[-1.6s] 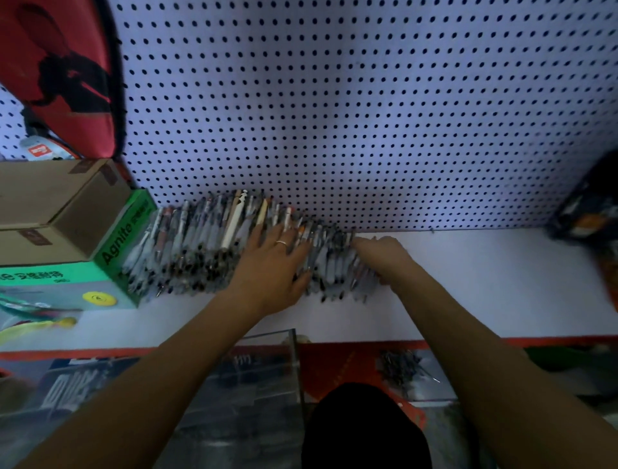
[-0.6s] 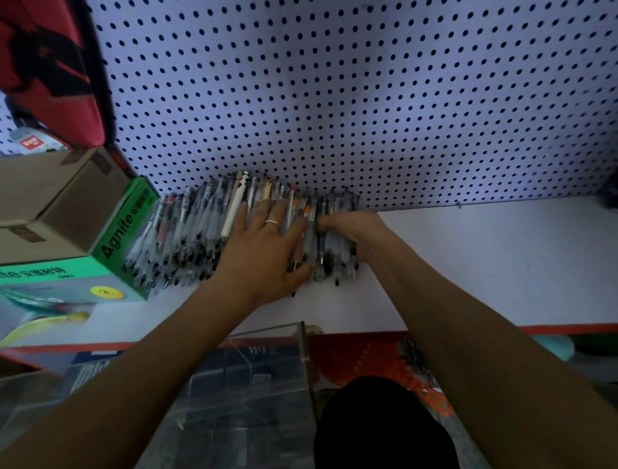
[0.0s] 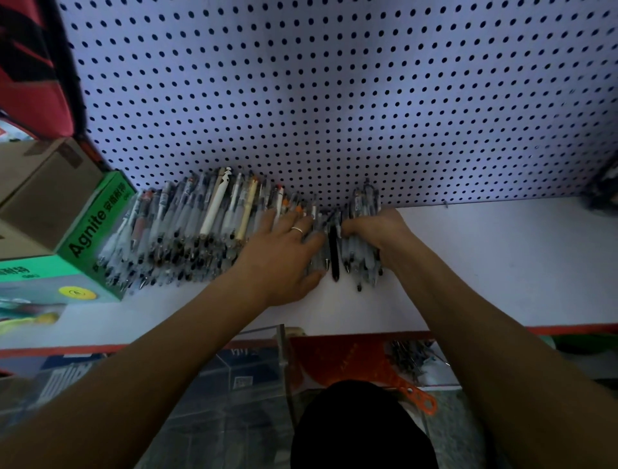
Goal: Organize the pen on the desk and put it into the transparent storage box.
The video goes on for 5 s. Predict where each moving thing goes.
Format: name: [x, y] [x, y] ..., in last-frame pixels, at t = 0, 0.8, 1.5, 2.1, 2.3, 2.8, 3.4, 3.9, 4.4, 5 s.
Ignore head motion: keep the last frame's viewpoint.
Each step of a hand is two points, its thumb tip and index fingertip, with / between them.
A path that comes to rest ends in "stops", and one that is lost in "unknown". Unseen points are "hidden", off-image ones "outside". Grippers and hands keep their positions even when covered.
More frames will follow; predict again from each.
bunch of clear gel pens: [362, 237] [375, 237] [300, 215] [138, 208] [139, 216] [140, 212] [142, 212] [134, 215] stops
clear gel pen: hidden hidden hidden [418, 278] [418, 278] [418, 278] [418, 278] [418, 278] [418, 278] [432, 291]
left hand: [325, 267]/[325, 221] [335, 270]/[334, 230] [186, 241]/[187, 233] [98, 261]/[75, 221] [112, 273]/[99, 232] [115, 276]/[115, 230] [116, 286]/[103, 225] [105, 289]/[108, 241] [158, 284]/[171, 263] [276, 354]/[275, 316]
right hand: [337, 235]/[352, 225] [348, 235]/[358, 226] [263, 215]/[275, 215] [105, 208]/[132, 203] [99, 203]/[142, 165] [145, 215]/[147, 191] [133, 249]/[138, 202] [139, 261]/[125, 203] [240, 275]/[240, 257] [383, 297]/[393, 283]

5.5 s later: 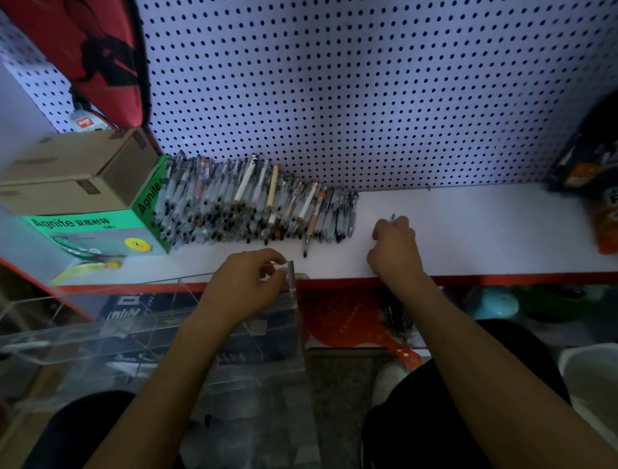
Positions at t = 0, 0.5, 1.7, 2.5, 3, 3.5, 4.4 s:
clear gel pen: [391, 242] [397, 233] [395, 204] [252, 275] stops
clear gel pen: hidden hidden [347, 184] [258, 282] [249, 293] stops
white pen with black cow spots: [245, 179] [245, 179] [245, 179] [245, 179] [245, 179] [247, 174] [211, 207]
left hand: [284, 268]/[286, 257] [354, 210]/[355, 208] [349, 183]/[344, 189] [254, 268]/[253, 255] [237, 214]/[239, 209] [248, 183]/[230, 190] [216, 213]/[217, 219]
right hand: [383, 251]/[377, 239] [390, 236]/[398, 237] [392, 201]/[389, 202] [277, 254]/[270, 242] [291, 216]/[288, 212] [264, 209]/[272, 189] [277, 183]/[267, 183]

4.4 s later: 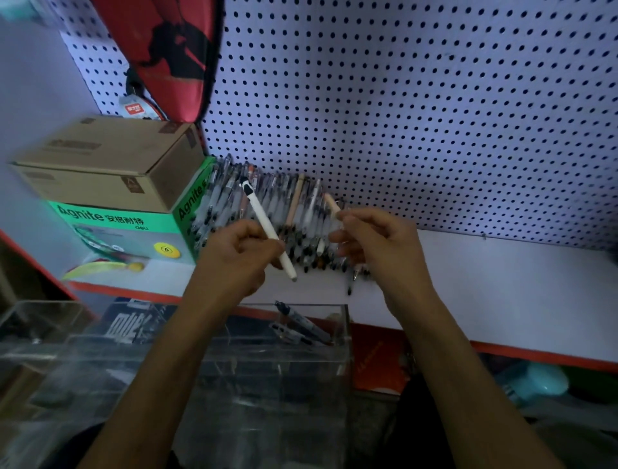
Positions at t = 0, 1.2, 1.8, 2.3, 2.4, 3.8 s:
white pen with black cow spots: [268, 230] [305, 322] stops
pale yellow pen with orange tip: [346, 220] [330, 330] stops
clear gel pen: hidden hidden hidden [321, 218] [318, 219] [296, 297]
clear gel pen: hidden hidden hidden [349, 237] [350, 237] [367, 243]
left hand: [276, 240]/[276, 248] [286, 268]/[291, 263] [344, 231]/[343, 214] [329, 213]/[325, 215] [329, 204]/[322, 208] [297, 292]/[299, 280]
right hand: [352, 218]/[339, 216] [355, 275]/[349, 258] [336, 262]/[341, 228] [361, 232]/[356, 222] [368, 223]/[359, 217] [320, 272]/[315, 277]

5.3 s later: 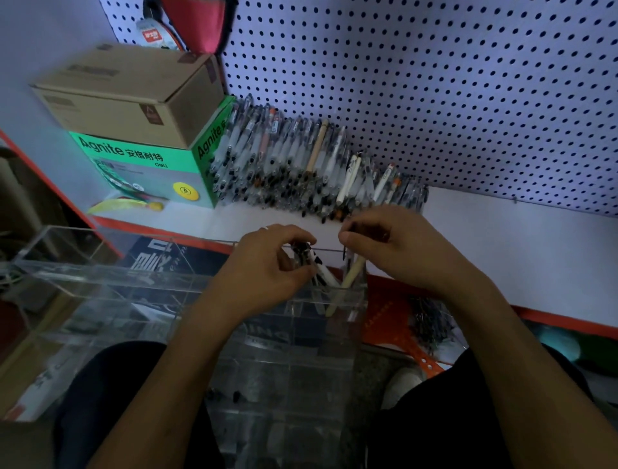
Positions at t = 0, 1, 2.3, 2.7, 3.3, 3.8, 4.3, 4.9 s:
white pen with black cow spots: [324, 273] [348, 266] [342, 258] stops
pale yellow pen with orange tip: [346, 283] [353, 272] stops
clear gel pen: [311, 275] [339, 264] [330, 261] [330, 261] [330, 261] [330, 261] hidden hidden
clear gel pen: hidden hidden hidden [362, 174] [351, 150] [357, 173] [283, 233] [319, 272]
clear gel pen: hidden hidden [427, 209] [425, 210] [436, 201] [407, 175] [371, 194] [340, 264]
left hand: [316, 268]/[318, 238] [343, 259]/[358, 234] [377, 201]/[381, 181] [387, 181]/[382, 172] [343, 155]/[341, 145] [352, 191]/[360, 189] [312, 265]/[313, 260] [325, 271]/[322, 265]
right hand: [341, 232]/[338, 240] [361, 272]/[354, 231] [425, 219]/[424, 211] [405, 231]/[413, 208] [445, 185]/[434, 195] [399, 195]/[396, 176] [341, 232]/[339, 232] [333, 248]/[326, 225]

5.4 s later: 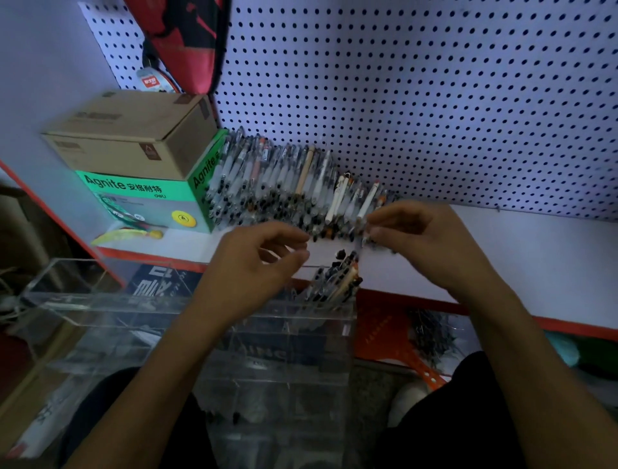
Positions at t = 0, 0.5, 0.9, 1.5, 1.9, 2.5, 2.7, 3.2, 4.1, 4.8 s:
white pen with brown spots: [336, 198] [336, 198] [341, 189] [310, 168] [291, 206] [310, 265] [315, 276] [306, 282] [304, 292] [304, 292]
white pen with red tip: [367, 202] [367, 202] [370, 197] [389, 180] [369, 184] [326, 269] [327, 271] [327, 275] [324, 285] [324, 285]
left hand: [305, 251]/[310, 237] [328, 217]/[345, 198] [338, 193]/[336, 186] [275, 177]/[280, 181] [307, 258]/[308, 236] [310, 276]/[311, 259] [306, 276]/[314, 263] [320, 284]/[313, 277] [326, 207]/[334, 199] [346, 191]/[345, 185]
right hand: [369, 228]/[365, 218] [357, 227]/[359, 200] [363, 204]/[359, 189] [382, 182]/[385, 176] [339, 230]/[337, 222] [319, 242]/[318, 236] [326, 241]/[326, 232] [325, 257]/[326, 245] [366, 221]/[368, 215] [363, 235]/[372, 205]

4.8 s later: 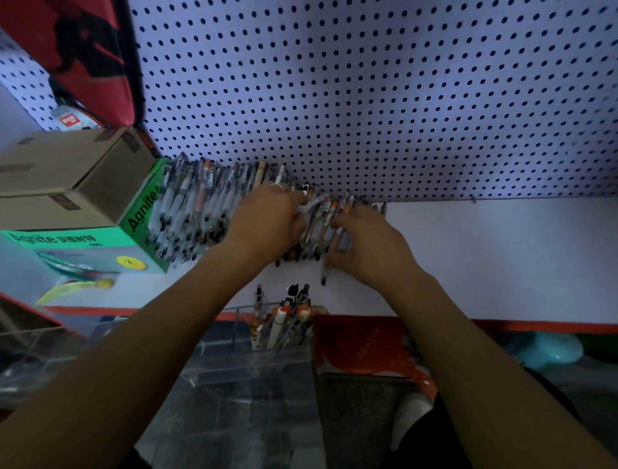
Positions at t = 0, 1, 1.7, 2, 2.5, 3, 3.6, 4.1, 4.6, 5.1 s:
translucent white pen: [304, 208] [309, 219] [247, 215] [252, 257] [233, 288] [240, 279] [241, 325] [242, 316] [234, 343] [236, 337]
pink and clear pen with orange tip: [325, 224] [350, 223] [345, 204] [317, 198] [316, 200] [316, 198] [269, 306] [269, 324] [262, 338] [258, 335]
left hand: [299, 209]/[299, 201] [314, 210]/[296, 229] [240, 273]/[260, 271] [230, 311]/[248, 324] [218, 347]/[221, 367] [249, 298]/[251, 298] [241, 317]/[238, 303] [256, 276]/[251, 258] [239, 318]/[244, 309] [234, 269]/[241, 253]
right hand: [325, 254]/[332, 218] [362, 206]/[354, 216] [325, 236]/[333, 211] [277, 242]/[270, 244] [255, 235]/[262, 238] [256, 241]/[268, 247] [251, 297]/[257, 291] [258, 297]/[262, 297] [252, 317]/[255, 312] [322, 243]/[319, 242]

